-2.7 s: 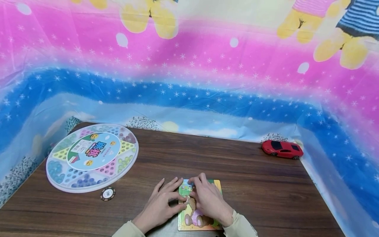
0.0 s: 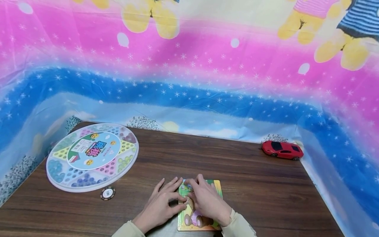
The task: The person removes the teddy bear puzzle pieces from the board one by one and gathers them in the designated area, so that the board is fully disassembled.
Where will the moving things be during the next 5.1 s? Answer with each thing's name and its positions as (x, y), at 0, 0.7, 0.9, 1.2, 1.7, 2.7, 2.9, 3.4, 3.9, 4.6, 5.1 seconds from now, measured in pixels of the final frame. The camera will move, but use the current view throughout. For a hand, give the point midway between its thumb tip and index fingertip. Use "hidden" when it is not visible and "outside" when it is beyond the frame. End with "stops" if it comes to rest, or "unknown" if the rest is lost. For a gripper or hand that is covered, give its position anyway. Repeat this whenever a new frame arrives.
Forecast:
blue and green corner puzzle piece: (187, 188) (187, 188) (187, 188) (187, 188) (187, 187) (194, 187) (215, 182) (245, 190) stops
right hand: (183, 185) (183, 184) (183, 185) (183, 184) (183, 184) (190, 180) (207, 177) (237, 183) stops

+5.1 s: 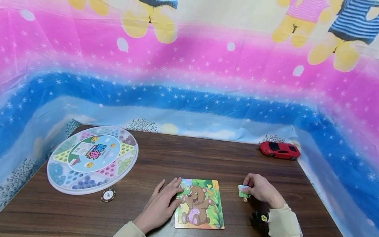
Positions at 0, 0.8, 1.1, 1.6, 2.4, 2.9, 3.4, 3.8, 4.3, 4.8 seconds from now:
right hand: (238, 184) (236, 182) (226, 178) (212, 178) (202, 184) (204, 182) (198, 185) stops

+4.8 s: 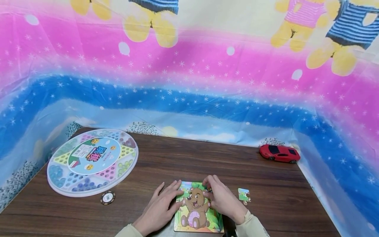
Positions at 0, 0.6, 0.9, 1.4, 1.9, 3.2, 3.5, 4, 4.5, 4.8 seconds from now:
green puzzle piece with bear's head: (198, 190) (198, 189) (198, 190) (199, 195) (198, 199) (249, 186) (261, 194) (261, 197) stops
right hand: (199, 187) (196, 187) (196, 190) (198, 193) (200, 195) (242, 178) (255, 185) (256, 189) stops

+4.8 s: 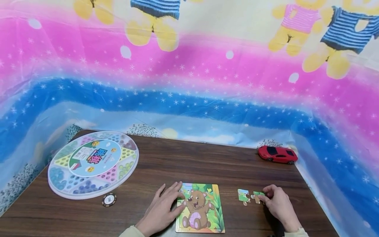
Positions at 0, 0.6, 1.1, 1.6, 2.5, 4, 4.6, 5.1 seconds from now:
right hand: (254, 190) (227, 188) (208, 189) (203, 192) (205, 193) (206, 192) stops

